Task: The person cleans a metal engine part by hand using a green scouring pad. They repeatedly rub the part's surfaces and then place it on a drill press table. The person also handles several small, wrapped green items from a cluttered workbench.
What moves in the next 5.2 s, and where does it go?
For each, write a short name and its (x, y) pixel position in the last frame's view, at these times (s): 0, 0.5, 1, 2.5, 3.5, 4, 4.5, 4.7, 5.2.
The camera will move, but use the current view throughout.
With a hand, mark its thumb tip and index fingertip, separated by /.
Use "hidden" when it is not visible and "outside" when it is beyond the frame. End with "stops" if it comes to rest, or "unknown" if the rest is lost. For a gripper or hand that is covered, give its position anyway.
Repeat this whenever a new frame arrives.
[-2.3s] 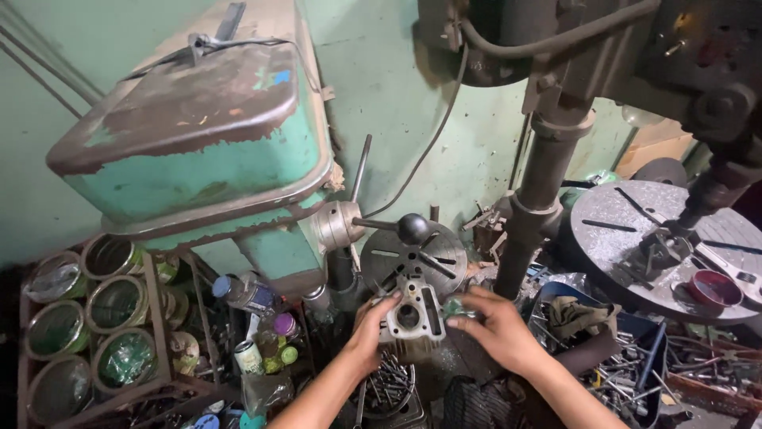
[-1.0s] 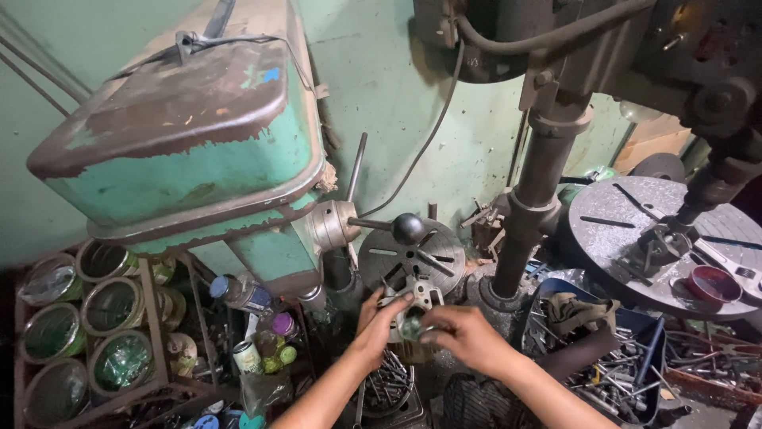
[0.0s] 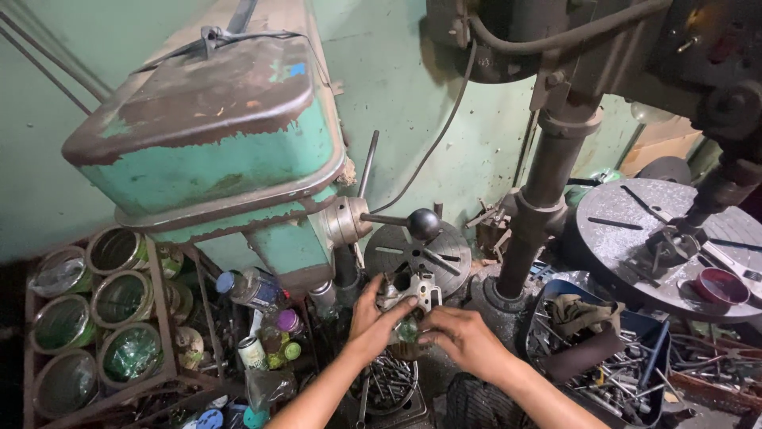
small green plastic packet with white label: (406, 330) (404, 327) (401, 323) (408, 322) (408, 326) (408, 352) stops
left hand: (412, 302)/(389, 276) (406, 300)/(379, 275) (403, 297)/(392, 275) (393, 294)/(379, 273) (402, 305)/(379, 277) (395, 304)/(383, 282) (397, 297)/(401, 289) (398, 299)/(399, 287) (404, 304)/(379, 286)
right hand: (425, 338)/(426, 329) (422, 337)/(422, 332) (419, 333)/(413, 321) (418, 326)/(409, 317) (417, 331)/(408, 321) (427, 348)/(411, 337) stops

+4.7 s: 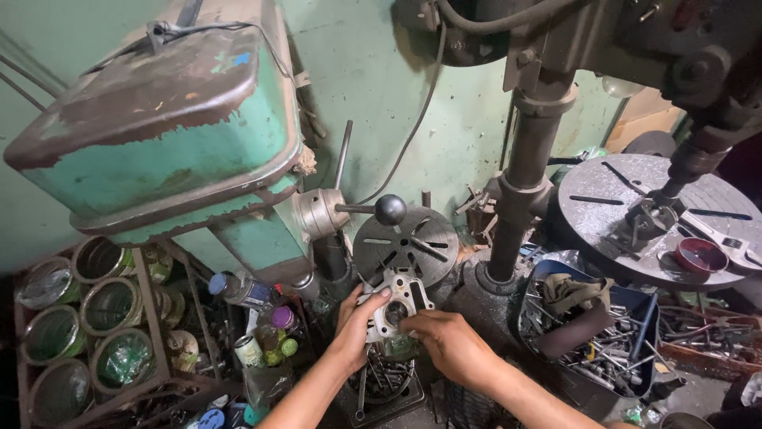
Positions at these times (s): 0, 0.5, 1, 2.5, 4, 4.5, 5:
metal engine cylinder head: (394, 309) (398, 310) (397, 309) (390, 308) (395, 306) (435, 260) (423, 248)
small green plastic packet with white label: (401, 346) (398, 348) (397, 346) (399, 342) (440, 337) (469, 248) (452, 242)
left hand: (383, 293)/(385, 281) (391, 297)/(367, 281) (392, 300)/(363, 280) (388, 300)/(363, 278) (397, 297)/(370, 275) (421, 243)/(420, 249) (404, 231)/(393, 241)
right hand: (422, 337)/(403, 328) (419, 338)/(402, 328) (418, 336)/(404, 326) (411, 331)/(401, 324) (456, 343)/(438, 333) (470, 254)/(471, 247) (457, 247)/(458, 240)

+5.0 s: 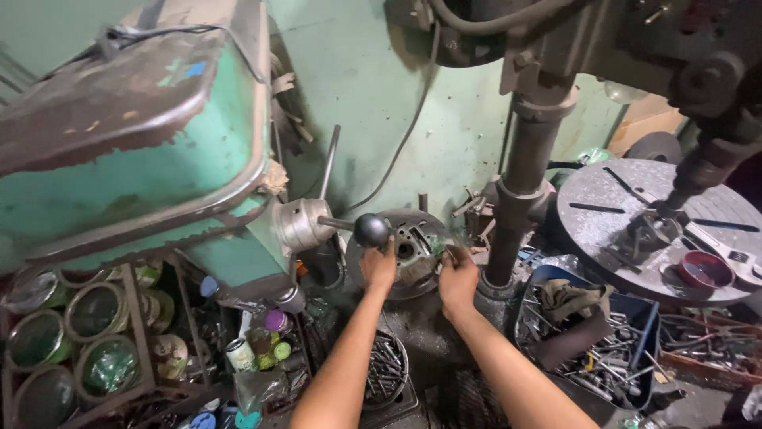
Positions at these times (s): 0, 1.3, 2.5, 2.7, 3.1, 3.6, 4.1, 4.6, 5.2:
small green plastic packet with white label: (442, 248) (399, 350) (390, 344) (393, 342) (410, 335) (383, 326) outside hidden hidden
left hand: (393, 237)/(381, 246) (380, 370)/(377, 342) (360, 356)/(364, 348) (360, 350)/(361, 345) (378, 365)/(382, 354) (350, 370)/(344, 342) outside outside outside
right hand: (446, 254)/(447, 246) (406, 355)/(403, 332) (412, 349)/(418, 332) (416, 342)/(421, 327) (427, 325)/(429, 304) (407, 313)/(405, 288) (255, 425)/(243, 399) outside outside

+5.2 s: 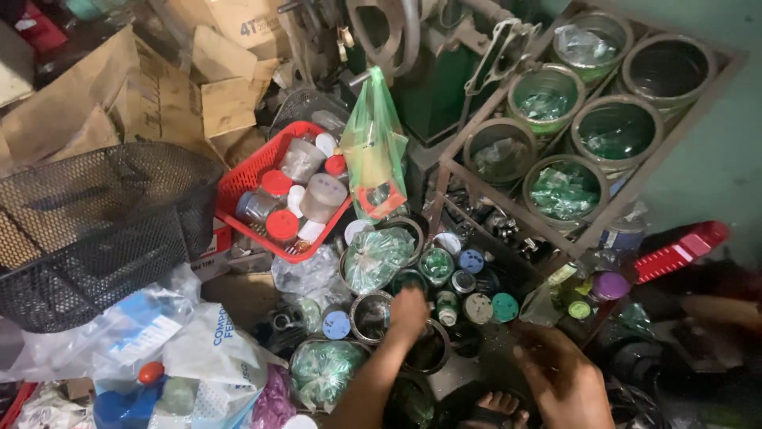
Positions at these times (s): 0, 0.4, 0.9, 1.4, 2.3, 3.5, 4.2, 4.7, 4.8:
small green plastic packet: hidden hidden (412, 295) (434, 353) (408, 300) hidden hidden hidden hidden
clear bag full of green packets: (379, 257) (379, 257) (379, 257) (379, 257) (379, 257) (395, 255) stops
left hand: (425, 297)/(418, 299) (415, 285)/(414, 285) (417, 298)/(414, 286) (427, 354)/(423, 341) (406, 304)/(402, 300) (377, 272)/(368, 237) (400, 277)/(399, 251) (400, 278)/(384, 255) (399, 278)/(390, 255)
right hand: (522, 355)/(522, 330) (520, 353)/(524, 332) (526, 360)/(529, 336) (469, 355)/(463, 332) (493, 349)/(491, 321) (499, 342)/(500, 321) (480, 345)/(480, 321) (474, 350)/(464, 326) (474, 349)/(465, 327)

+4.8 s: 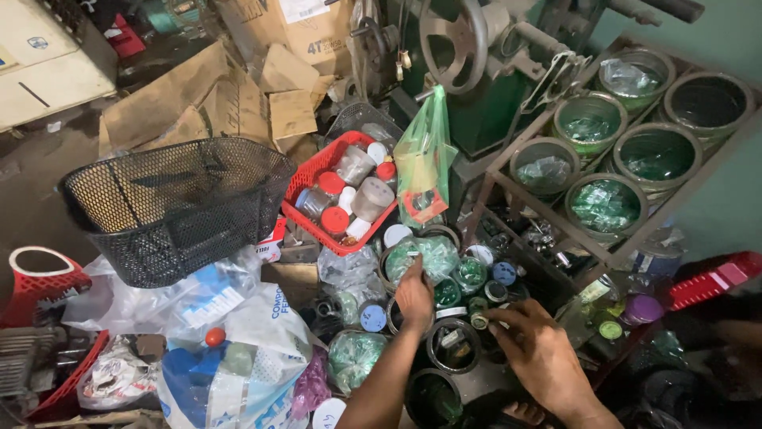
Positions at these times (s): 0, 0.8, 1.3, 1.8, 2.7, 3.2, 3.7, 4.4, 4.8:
clear bag full of green packets: (423, 259) (427, 256) (430, 260) (423, 258) (417, 261) (396, 260) (407, 254) stops
left hand: (425, 275)/(418, 253) (429, 278)/(430, 255) (414, 268)/(416, 258) (399, 261)/(401, 254) (396, 267)/(387, 249) (371, 260)/(364, 251) (437, 258)/(437, 251) (440, 247)/(442, 236) (436, 257)/(433, 244)
right hand: (496, 331)/(488, 312) (496, 325)/(498, 308) (504, 329)/(504, 309) (508, 328)/(507, 307) (513, 327)/(513, 308) (521, 329)/(521, 309) (525, 334)/(524, 314) (523, 323)/(520, 305) (525, 325)/(522, 305)

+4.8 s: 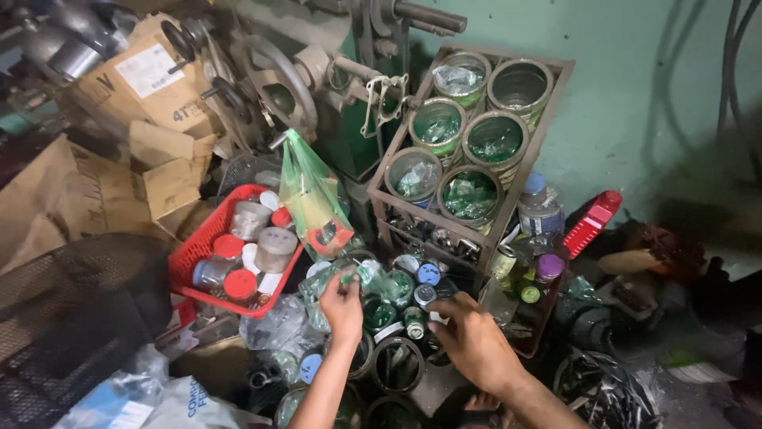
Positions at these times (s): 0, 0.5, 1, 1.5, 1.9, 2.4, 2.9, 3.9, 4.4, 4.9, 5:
bunch of green plastic packets: (370, 280) (369, 339) (354, 370) (343, 381) (347, 373) (359, 375) (354, 343) (351, 292) (350, 272) stops
left hand: (355, 282)/(349, 271) (348, 326)/(345, 317) (326, 329)/(332, 325) (314, 350)/(312, 338) (316, 331)/(322, 326) (337, 327)/(347, 322) (335, 304)/(340, 295) (365, 254)/(365, 256) (369, 303)/(372, 298) (361, 350)/(362, 340) (360, 349)/(360, 343)
right hand: (433, 328)/(429, 309) (399, 330)/(380, 320) (374, 371)/(372, 333) (392, 392)/(374, 350) (386, 388)/(371, 354) (379, 387)/(373, 353) (384, 373)/(379, 347) (426, 336)/(424, 318) stops

